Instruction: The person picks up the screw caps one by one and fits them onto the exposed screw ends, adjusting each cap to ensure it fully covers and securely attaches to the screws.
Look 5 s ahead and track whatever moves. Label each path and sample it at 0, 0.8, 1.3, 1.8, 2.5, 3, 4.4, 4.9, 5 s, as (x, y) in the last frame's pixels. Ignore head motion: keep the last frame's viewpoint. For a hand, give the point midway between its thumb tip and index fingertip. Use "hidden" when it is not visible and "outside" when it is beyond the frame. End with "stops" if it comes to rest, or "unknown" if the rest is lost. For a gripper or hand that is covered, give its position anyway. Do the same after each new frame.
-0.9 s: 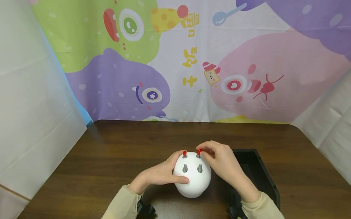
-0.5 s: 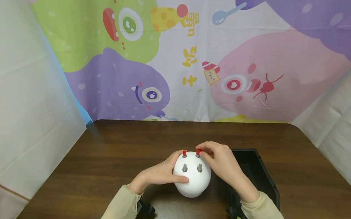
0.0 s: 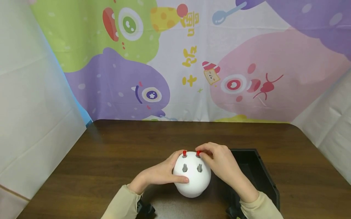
right hand: (195, 150) (197, 150) (203, 147) (218, 144) (230, 146) (232, 154) (226, 167) stops

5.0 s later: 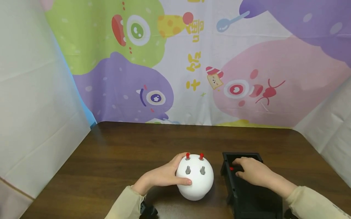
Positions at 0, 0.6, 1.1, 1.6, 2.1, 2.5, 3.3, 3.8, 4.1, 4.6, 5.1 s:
red screw cap: (231, 168) (231, 168) (233, 171) (234, 173) (236, 175) (237, 173) (238, 170) (238, 163) (237, 160) (236, 159) (233, 161)
right hand: (228, 167) (225, 166) (225, 167) (227, 171) (230, 172) (231, 174) (231, 168) (230, 162) stops

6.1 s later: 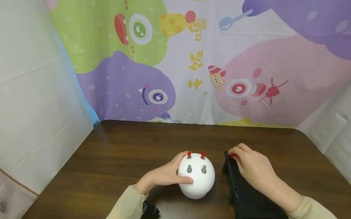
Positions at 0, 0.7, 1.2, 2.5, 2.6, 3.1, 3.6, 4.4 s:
red screw cap: (233, 156) (224, 154) (217, 155) (204, 158) (204, 158) (201, 159) (198, 161) (193, 162)
right hand: (226, 153) (217, 153) (212, 154) (199, 156) (199, 156) (197, 158) (195, 160) (190, 160)

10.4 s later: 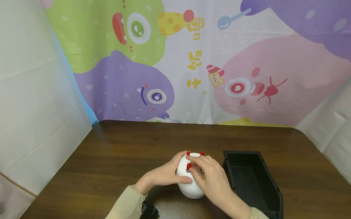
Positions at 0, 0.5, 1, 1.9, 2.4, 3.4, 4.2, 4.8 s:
right hand: (185, 161) (188, 161) (196, 157) (211, 150) (217, 148) (220, 153) (226, 155) (228, 162)

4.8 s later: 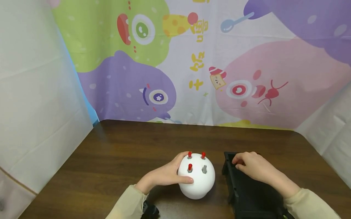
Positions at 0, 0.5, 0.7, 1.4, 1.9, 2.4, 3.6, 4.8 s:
right hand: (229, 163) (228, 163) (226, 164) (225, 169) (224, 169) (227, 173) (230, 170) (228, 162)

